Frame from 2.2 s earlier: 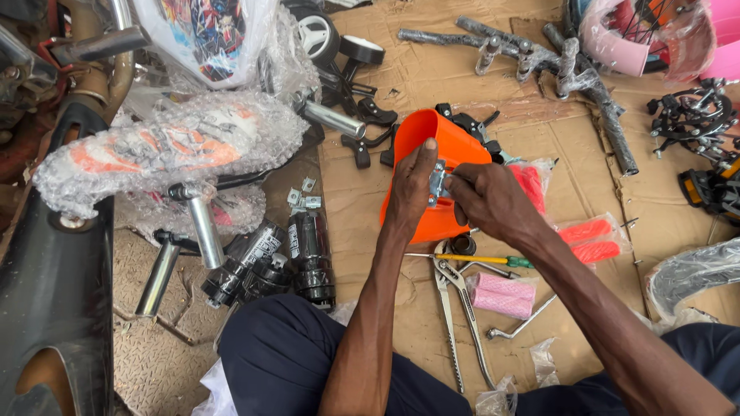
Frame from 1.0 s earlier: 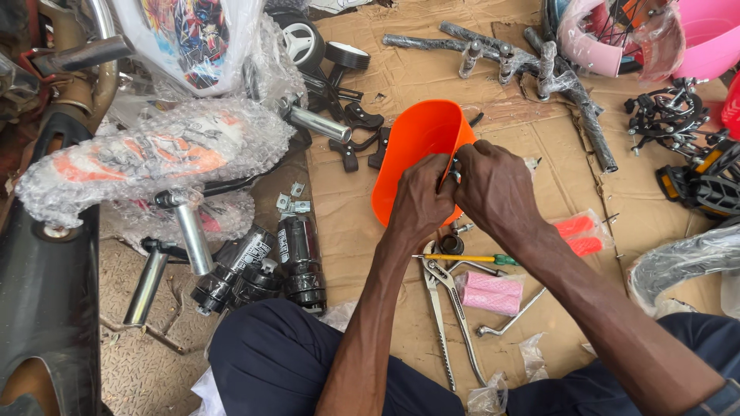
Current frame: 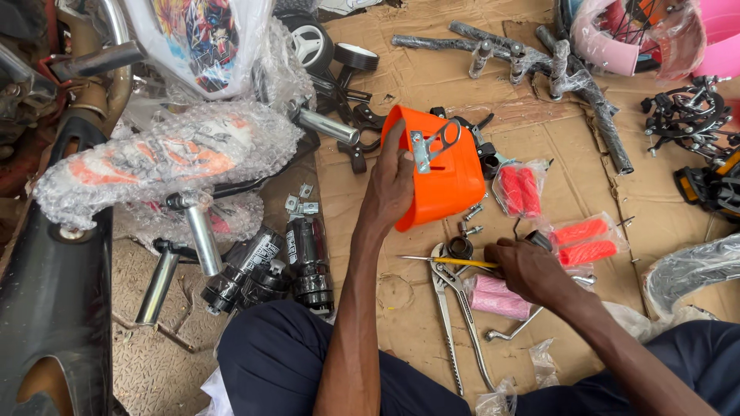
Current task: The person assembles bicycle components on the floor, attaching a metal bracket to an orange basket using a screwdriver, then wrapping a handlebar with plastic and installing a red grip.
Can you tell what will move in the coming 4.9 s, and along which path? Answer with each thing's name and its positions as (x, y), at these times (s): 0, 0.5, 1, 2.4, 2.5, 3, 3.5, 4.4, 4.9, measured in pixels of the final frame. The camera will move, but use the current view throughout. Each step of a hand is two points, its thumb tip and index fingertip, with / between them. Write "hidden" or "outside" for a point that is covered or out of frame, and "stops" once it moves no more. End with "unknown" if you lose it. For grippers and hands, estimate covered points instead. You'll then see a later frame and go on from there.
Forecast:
orange plastic basket: (439, 168) (443, 197) (436, 173) (426, 176) stops
yellow and green screwdriver: (465, 262) (551, 270) (507, 206) (457, 189) (457, 190) (459, 202) (461, 206) (450, 208) (448, 207)
left hand: (410, 145)/(405, 118) (423, 162)/(418, 137) (390, 175)/(386, 153) (391, 154)/(384, 150) (390, 155)/(386, 152) (390, 153)/(384, 152) (391, 159)/(385, 153) (383, 165)/(381, 154) (382, 164)/(378, 155)
right hand: (496, 263)/(496, 260) (577, 297)/(549, 261) (546, 242)/(536, 210) (516, 237)/(486, 197) (520, 239)/(486, 197) (494, 230)/(493, 220) (501, 220)/(486, 228) (484, 243)/(479, 214) (482, 231)/(473, 224)

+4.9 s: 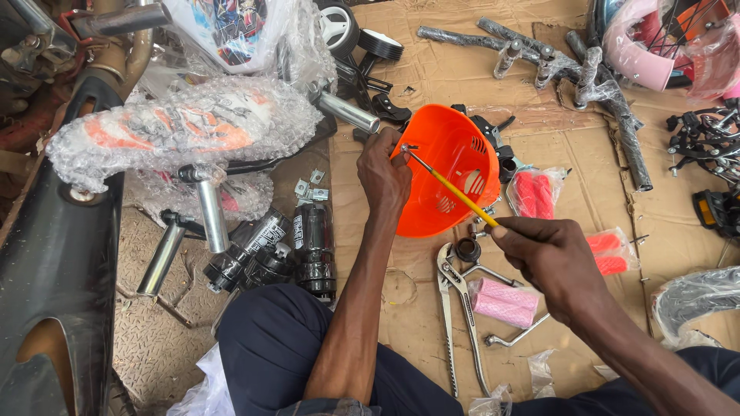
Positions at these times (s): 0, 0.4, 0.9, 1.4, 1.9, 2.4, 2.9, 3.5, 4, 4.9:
orange plastic basket: (446, 170) (447, 170) (464, 158) (472, 162) (472, 162) (466, 167) (463, 168) (458, 169) (456, 131) (696, 56)
yellow and green screwdriver: (472, 206) (475, 208) (475, 215) (476, 217) (477, 218) (471, 224) (469, 224) (467, 230) (457, 228) (507, 273)
left hand: (401, 157)/(399, 147) (406, 158)/(404, 141) (411, 167)/(413, 153) (423, 164)/(419, 159) (423, 165)/(419, 163) (411, 162)/(410, 159) (413, 165)/(407, 163) (411, 166)/(405, 166) (404, 159)/(396, 158) (457, 146)/(448, 133)
right hand: (501, 234)/(490, 226) (514, 225)/(492, 234) (502, 253)/(499, 224) (514, 265)/(497, 230) (517, 266)/(496, 233) (499, 255)/(496, 239) (490, 266)/(488, 235) (496, 256)/(481, 250) (483, 270)/(473, 260) (617, 189)/(616, 171)

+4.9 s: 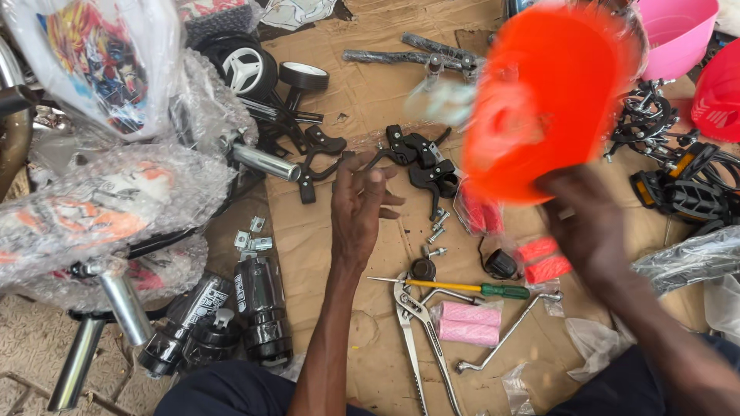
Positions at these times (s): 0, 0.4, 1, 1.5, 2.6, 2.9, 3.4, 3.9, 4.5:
orange plastic basket: (543, 104) (735, 30) (709, 62) (710, 74) stops
plastic-wrapped black handlebar: (533, 89) (533, 89) (533, 89) (533, 89) (526, 75) (581, 67) (384, 143) (378, 202) (374, 197)
bent metal strip brackets: hidden (458, 175) (458, 175) (458, 175) (458, 175) (458, 175) (458, 175) (458, 175) (505, 166)
left hand: (381, 175)/(372, 160) (389, 192)/(382, 182) (384, 199)/(379, 193) (354, 202)/(354, 198) (353, 198)/(353, 193) (364, 188)/(366, 189) (397, 184)/(348, 117) (395, 178)/(389, 165) (358, 217)/(384, 186)
right hand: (547, 195)/(542, 179) (727, 164)/(721, 149) (676, 202)/(670, 191) (488, 148)/(491, 140) (511, 83)/(516, 76) (615, 41)/(611, 40) (510, 113)/(519, 111) (479, 166)/(496, 153) (530, 143)/(527, 130)

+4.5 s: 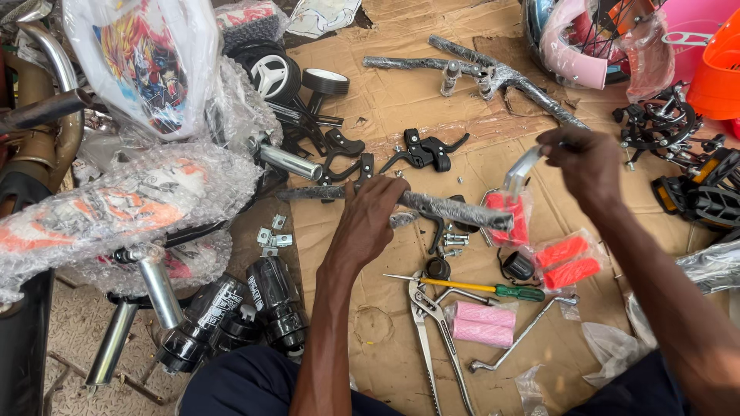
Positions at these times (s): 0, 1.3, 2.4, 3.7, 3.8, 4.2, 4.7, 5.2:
plastic-wrapped black handlebar: (393, 199) (396, 183) (384, 186) (384, 203) (384, 205) (386, 204) (389, 189) (388, 190)
bent metal strip brackets: (521, 170) (607, 187) (640, 211) stops
left hand: (377, 218)/(403, 188) (382, 204)/(396, 169) (379, 198)/(371, 182) (371, 212)/(373, 202) (371, 212)/(373, 201) (375, 213)/(376, 200) (383, 199)/(373, 177) (383, 199)/(375, 179)
right hand: (546, 149)/(543, 136) (627, 164)/(636, 157) (469, 191)/(468, 185) (404, 177)/(406, 173) (409, 177)/(409, 174) (401, 130)/(405, 132) (436, 129)/(433, 129) (468, 257)/(475, 239)

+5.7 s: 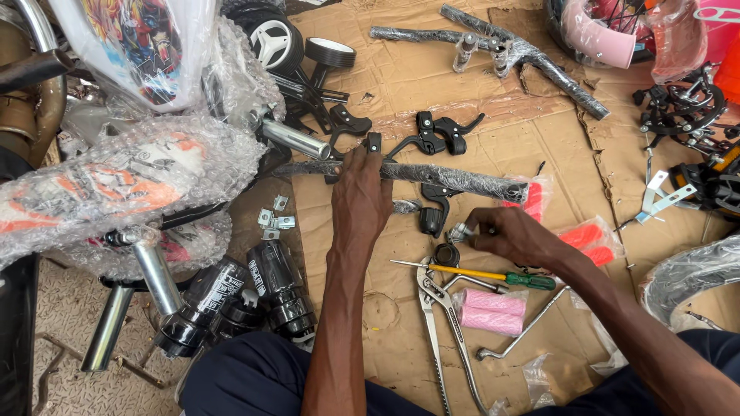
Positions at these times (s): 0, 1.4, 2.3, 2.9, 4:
plastic-wrapped black handlebar: (393, 171) (392, 166) (404, 171) (415, 164) (409, 170)
bunch of silver bolts: (462, 232) (635, 191) hidden hidden (648, 203)
left hand: (386, 179)/(377, 161) (391, 182)/(372, 142) (414, 183)/(399, 154) (416, 178)/(413, 159) (421, 167)/(410, 163)
right hand: (472, 243)/(473, 236) (631, 204)/(641, 186) (543, 157)/(532, 151) (541, 173)/(563, 151) (559, 163)/(552, 168)

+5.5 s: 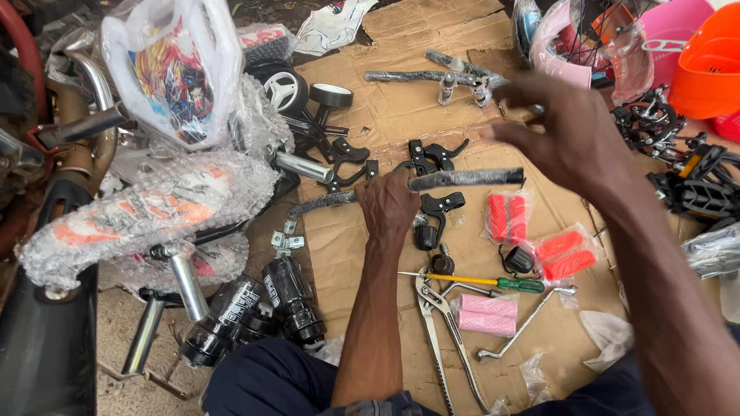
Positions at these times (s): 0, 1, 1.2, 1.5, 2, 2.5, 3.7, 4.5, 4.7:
plastic-wrapped black handlebar: (405, 185) (405, 184) (405, 183) (406, 186) (405, 189) (400, 189) (429, 199) (432, 213) (429, 213)
left hand: (413, 186)/(409, 180) (413, 184)/(409, 180) (413, 180)/(407, 184) (421, 192)/(409, 182) (412, 190)/(407, 190) (414, 190)/(379, 156) (415, 177)/(416, 193) (431, 225)/(425, 188) (427, 221)/(423, 203)
right hand: (483, 133)/(490, 89) (468, 158)/(464, 158) (447, 156)/(443, 154) (407, 203)/(409, 174) (468, 178)/(476, 181) (421, 196)/(423, 200) (527, 250)/(530, 217) (517, 206)/(530, 195) (492, 199)/(513, 193)

